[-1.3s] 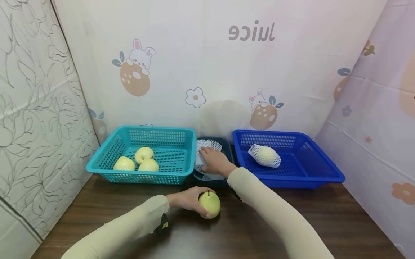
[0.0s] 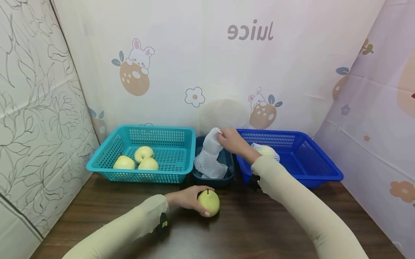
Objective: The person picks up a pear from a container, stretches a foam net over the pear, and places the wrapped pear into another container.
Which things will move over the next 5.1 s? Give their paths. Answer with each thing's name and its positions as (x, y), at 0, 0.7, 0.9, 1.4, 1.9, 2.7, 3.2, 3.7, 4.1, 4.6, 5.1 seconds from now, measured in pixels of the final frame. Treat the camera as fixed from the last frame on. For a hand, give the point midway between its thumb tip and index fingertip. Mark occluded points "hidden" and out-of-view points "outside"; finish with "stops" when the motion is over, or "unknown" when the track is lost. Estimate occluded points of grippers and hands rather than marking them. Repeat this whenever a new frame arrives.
white foam net: (212, 144) (221, 151) (224, 156) (222, 162) (217, 161) (212, 164) (211, 169) (209, 182) (209, 190) (208, 195) (209, 199)
left hand: (217, 202) (207, 186) (206, 177) (210, 166) (211, 157) (213, 159) (211, 162) (210, 170) (208, 179) (206, 186) (206, 191)
right hand: (221, 135) (235, 138) (238, 143) (238, 149) (238, 143) (222, 160) (227, 162) (221, 175) (221, 183) (220, 188) (223, 192)

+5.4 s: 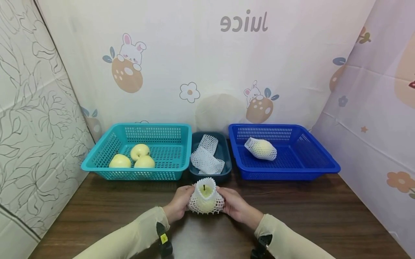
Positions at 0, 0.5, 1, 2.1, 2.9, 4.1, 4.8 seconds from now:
yellow pear: (206, 199) (205, 199) (206, 195) (209, 184) (208, 181) (214, 166) (245, 139)
white foam net: (206, 198) (205, 198) (206, 195) (209, 185) (208, 181) (214, 165) (244, 138)
left hand: (203, 188) (203, 193) (206, 185) (207, 179) (208, 174) (209, 172) (187, 158)
right hand: (219, 190) (219, 193) (215, 186) (221, 178) (221, 174) (219, 168) (250, 140)

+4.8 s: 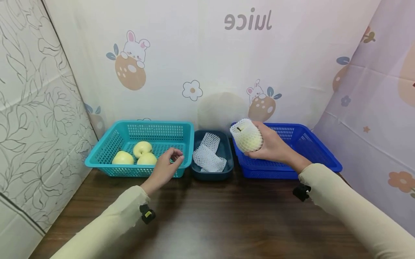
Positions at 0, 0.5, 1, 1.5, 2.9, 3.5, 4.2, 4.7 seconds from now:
yellow pear: (248, 137) (260, 140) (258, 151) (256, 158) (262, 160) stops
white foam net: (246, 136) (258, 140) (256, 151) (254, 156) (259, 157) stops
left hand: (189, 156) (185, 165) (185, 166) (185, 166) (185, 166) (185, 165) (162, 154) (159, 164)
right hand: (253, 139) (266, 142) (266, 153) (263, 159) (251, 164) (250, 168) stops

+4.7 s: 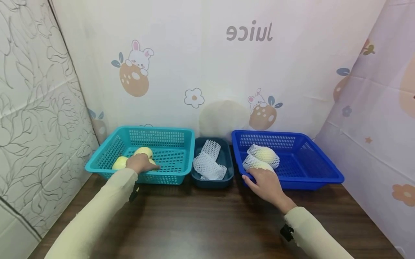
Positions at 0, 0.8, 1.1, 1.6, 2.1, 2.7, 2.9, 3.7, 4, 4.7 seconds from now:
yellow pear: (148, 165) (148, 165) (151, 159) (170, 149) (190, 152) (201, 161) (204, 164) (209, 186) (210, 192) (210, 200)
left hand: (159, 169) (157, 171) (160, 162) (180, 149) (199, 152) (210, 162) (213, 165) (219, 189) (219, 194) (217, 202)
right hand: (251, 176) (251, 176) (250, 175) (232, 165) (208, 155) (204, 159) (206, 162) (211, 186) (212, 192) (213, 200)

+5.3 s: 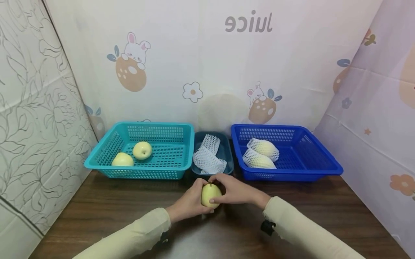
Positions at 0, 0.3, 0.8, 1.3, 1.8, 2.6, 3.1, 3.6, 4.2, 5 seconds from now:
white foam net: (209, 161) (209, 161) (206, 162) (205, 161) (209, 154) (227, 158) (233, 172) (230, 170) (226, 169) (212, 159)
left hand: (217, 198) (217, 199) (218, 199) (217, 199) (218, 199) (217, 200) (217, 198) (213, 171) (213, 165) (203, 154)
right hand: (215, 191) (216, 166) (217, 163) (215, 163) (219, 151) (240, 152) (246, 167) (244, 165) (236, 163) (236, 157)

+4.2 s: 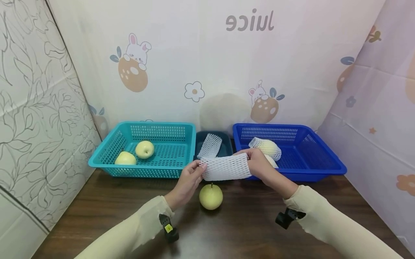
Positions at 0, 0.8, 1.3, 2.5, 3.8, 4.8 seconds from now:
white foam net: (226, 168) (213, 158) (222, 164) (213, 176) (212, 193) (211, 195)
left hand: (213, 164) (204, 153) (213, 157) (211, 165) (207, 187) (208, 188)
right hand: (237, 162) (237, 156) (219, 163) (225, 170) (226, 187) (227, 190)

